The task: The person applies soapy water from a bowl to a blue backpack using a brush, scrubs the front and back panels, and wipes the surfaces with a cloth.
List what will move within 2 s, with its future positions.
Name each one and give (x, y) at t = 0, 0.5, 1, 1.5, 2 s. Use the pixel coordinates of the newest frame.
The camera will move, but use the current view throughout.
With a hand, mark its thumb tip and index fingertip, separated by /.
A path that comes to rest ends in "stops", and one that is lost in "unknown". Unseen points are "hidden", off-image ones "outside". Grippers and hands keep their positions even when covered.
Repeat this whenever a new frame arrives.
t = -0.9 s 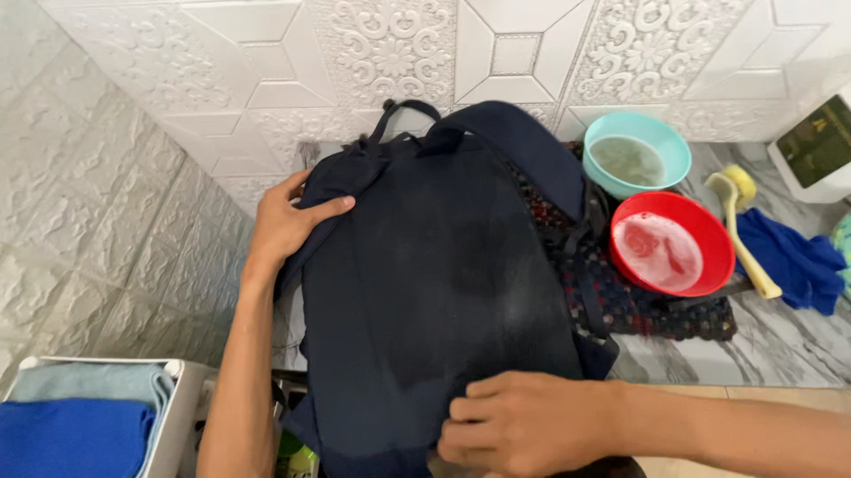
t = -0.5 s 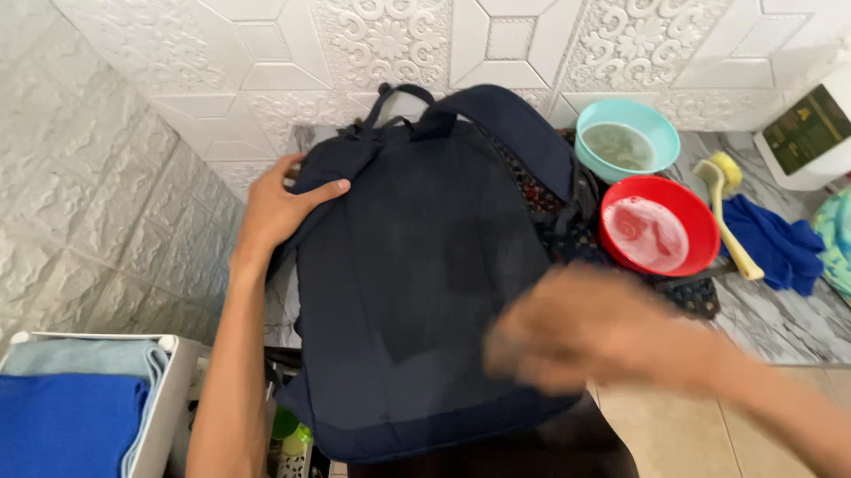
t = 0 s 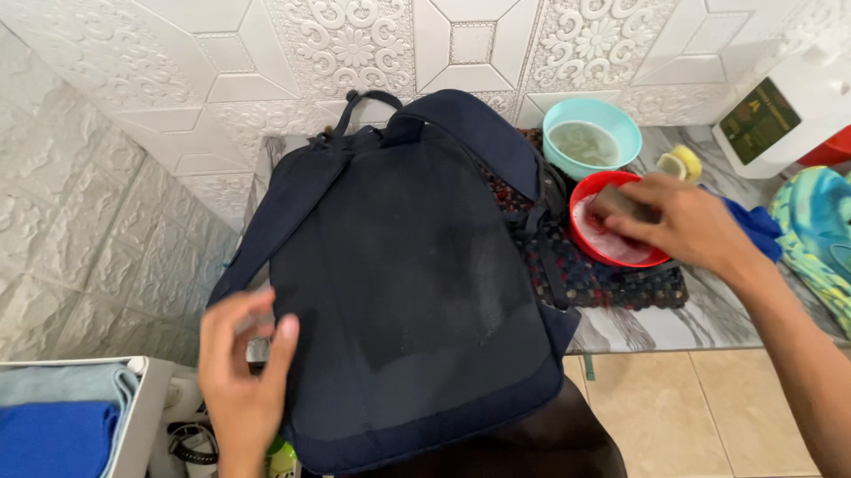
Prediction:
brown wooden scrub brush: (622, 207) (460, 351) (408, 449) (334, 374) (379, 382)
left hand: (284, 328)/(268, 302) (375, 468)/(267, 415) (382, 474)/(285, 409) (383, 467)/(283, 400) outside/(284, 401)
right hand: (616, 225)/(622, 201) (479, 378)/(472, 333) (423, 442)/(411, 420) (356, 377)/(353, 350) (405, 406)/(411, 385)

